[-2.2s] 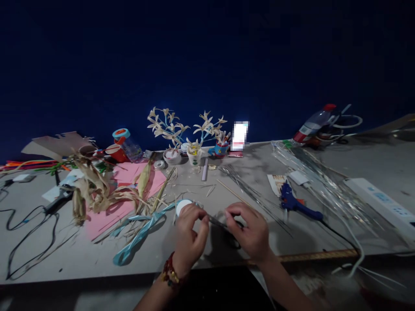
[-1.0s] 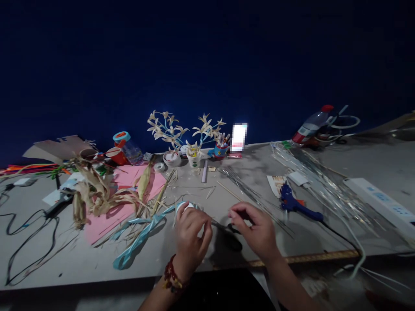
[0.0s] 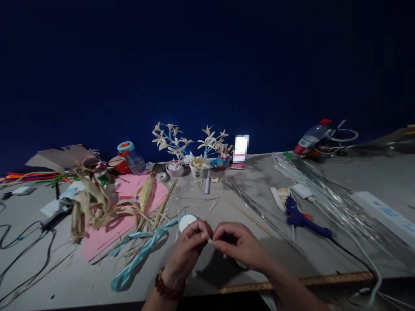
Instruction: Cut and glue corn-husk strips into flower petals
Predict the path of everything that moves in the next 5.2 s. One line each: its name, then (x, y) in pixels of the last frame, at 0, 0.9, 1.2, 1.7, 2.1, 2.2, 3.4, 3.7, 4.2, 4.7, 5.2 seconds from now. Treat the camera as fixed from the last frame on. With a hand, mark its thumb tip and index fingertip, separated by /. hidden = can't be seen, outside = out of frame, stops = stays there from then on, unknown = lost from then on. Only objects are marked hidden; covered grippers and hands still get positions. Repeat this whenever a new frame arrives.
black-handled scissors: (237, 257) (237, 257) (237, 257) (237, 257) (237, 257) (237, 257) (237, 257) (237, 257) (237, 257) (237, 257) (231, 246)
curved corn-husk petal: (211, 241) (201, 183) (201, 183) hidden hidden hidden hidden hidden hidden hidden (200, 184)
thin corn-husk strip: (214, 205) (214, 205) (214, 205) (213, 198) (216, 212) (218, 213) (227, 233) (226, 228) (218, 218) (210, 218) (191, 223)
left hand: (208, 233)/(205, 236) (194, 216)/(195, 225) (194, 217)/(194, 224) (195, 218)/(195, 225) (211, 217)/(214, 211) (212, 215)/(217, 214) (226, 231)/(224, 235) (223, 228)/(223, 232) (220, 220)/(216, 220) (213, 219)/(208, 219) (189, 221)/(188, 222)
right hand: (214, 244)/(216, 248) (199, 183)/(198, 179) (203, 182)/(203, 180) (217, 198)/(216, 200) (222, 210)/(221, 212) (224, 212)/(222, 215) (228, 226)/(230, 227) (226, 225)/(229, 225) (216, 213)/(218, 212) (206, 213)/(207, 211) (247, 253)/(242, 247)

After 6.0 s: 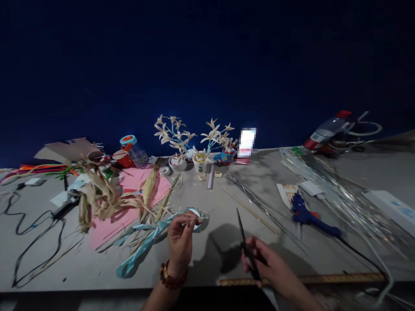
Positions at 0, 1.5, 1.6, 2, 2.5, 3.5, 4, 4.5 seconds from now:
black-handled scissors: (246, 245) (226, 235) (226, 235) (228, 234) (233, 228) (232, 222) (234, 224) (235, 225)
thin corn-husk strip: (195, 223) (216, 224) (216, 224) (221, 224) (224, 219) (225, 215) stops
left hand: (192, 223)/(192, 223) (209, 224)/(210, 226) (209, 224)/(210, 226) (214, 220)/(214, 222) (220, 211)/(218, 214) (224, 205)/(219, 209) stops
right hand: (244, 254)/(245, 255) (226, 241)/(224, 243) (223, 242)/(224, 245) (218, 238)/(224, 247) (221, 228)/(231, 237) (227, 217)/(228, 227) (226, 214)/(231, 229) unknown

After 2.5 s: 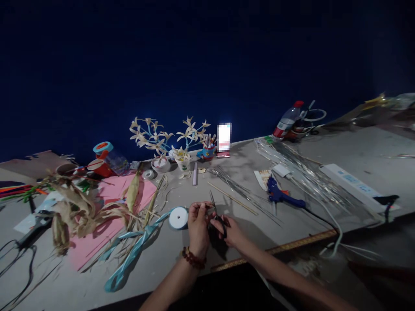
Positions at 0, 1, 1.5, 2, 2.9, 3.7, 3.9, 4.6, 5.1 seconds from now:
thin corn-husk strip: (208, 210) (209, 206) (210, 206) (210, 206) (211, 206) (204, 219) (203, 223) (197, 224) (200, 220)
left hand: (203, 204)/(203, 206) (207, 197)/(204, 202) (208, 198)/(205, 202) (207, 198)/(204, 203) (208, 199)/(205, 203) (199, 213)/(197, 215) (197, 215)/(196, 218) (194, 216)/(191, 219) (200, 216)/(195, 219)
right hand: (206, 219)/(216, 226) (212, 208)/(214, 217) (210, 206)/(216, 218) unknown

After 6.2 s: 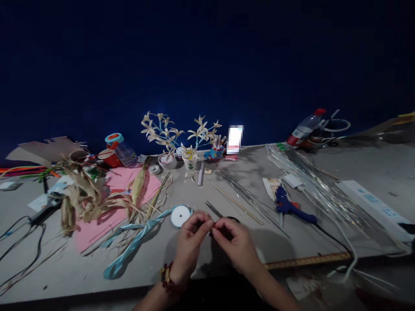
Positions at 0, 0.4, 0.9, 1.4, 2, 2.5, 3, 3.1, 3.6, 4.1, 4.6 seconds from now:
blue hot glue gun: (287, 206) (287, 206) (287, 206) (287, 206) (286, 204) (310, 195) (278, 213) (257, 222) (237, 233) (238, 236) (235, 240)
thin corn-husk strip: (213, 225) (210, 229) (212, 233) (210, 233) (207, 226) (211, 222) (206, 215) (205, 216) (201, 220) (203, 223) (204, 228)
left hand: (212, 221)/(209, 225) (213, 229)/(210, 233) (212, 233)/(211, 238) (211, 232)/(206, 238) (209, 225)/(205, 231) (210, 222)/(206, 229) (207, 214)/(204, 221) (206, 215)/(203, 221) (201, 217)/(200, 225) (202, 220)/(201, 226) (203, 222)/(201, 229)
right hand: (214, 229)/(215, 234) (211, 226)/(214, 227) (215, 227)/(217, 231) (251, 222)/(248, 214) (295, 213)/(288, 202) (311, 200)/(307, 191) (266, 225)/(263, 212) (254, 231)/(248, 219) (231, 242)/(229, 233) (231, 243)/(230, 236) (232, 240)/(229, 229)

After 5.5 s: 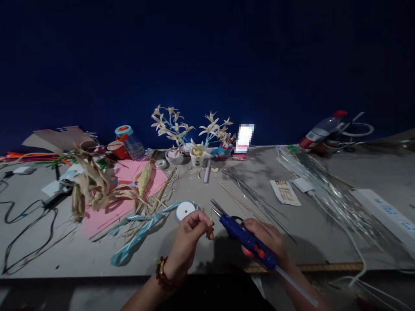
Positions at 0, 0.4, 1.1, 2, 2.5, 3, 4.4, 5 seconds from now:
blue hot glue gun: (248, 240) (245, 240) (246, 242) (249, 245) (249, 245) (259, 225) (298, 223) (298, 223)
curved corn-husk petal: (199, 175) (199, 175) (199, 175) (199, 175) (199, 175) (199, 175) (200, 181) (213, 210)
thin corn-husk strip: (212, 222) (211, 222) (212, 223) (212, 225) (212, 226) (204, 222) (182, 208) (209, 220)
left hand: (212, 221)/(210, 226) (210, 223)/(208, 226) (210, 224)/(209, 227) (212, 223)/(209, 229) (211, 225)/(209, 230) (202, 220)/(199, 229) (183, 210)/(183, 218) (207, 221)/(207, 223)
right hand: (241, 239)/(239, 231) (240, 239)/(238, 232) (247, 240)/(242, 236) (246, 243)/(246, 239) (245, 245)/(244, 237) (261, 230)/(260, 222) (199, 183)/(200, 185) (214, 217)/(216, 219)

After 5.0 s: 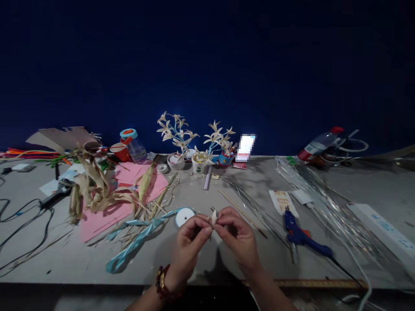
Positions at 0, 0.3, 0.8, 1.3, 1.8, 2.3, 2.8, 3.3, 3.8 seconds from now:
curved corn-husk petal: (214, 217) (219, 224) (220, 232) (224, 224) (218, 228) (217, 229) (221, 234) stops
thin corn-husk strip: (210, 227) (212, 231) (213, 234) (214, 236) (214, 243) (214, 244) stops
left hand: (209, 228)/(209, 231) (213, 230)/(211, 233) (216, 233)/(213, 236) (218, 234)/(214, 239) (217, 237)/(214, 240) (217, 237)/(215, 241) (218, 237)/(215, 240) (219, 237)/(215, 241) (221, 238)/(217, 246)
right hand: (216, 225)/(217, 227) (222, 224)/(219, 226) (226, 229)/(220, 226) (227, 222)/(227, 222) (223, 223)/(222, 226) (224, 224)/(219, 225) (225, 224)/(219, 225) (225, 224)/(220, 219) (225, 227)/(223, 223)

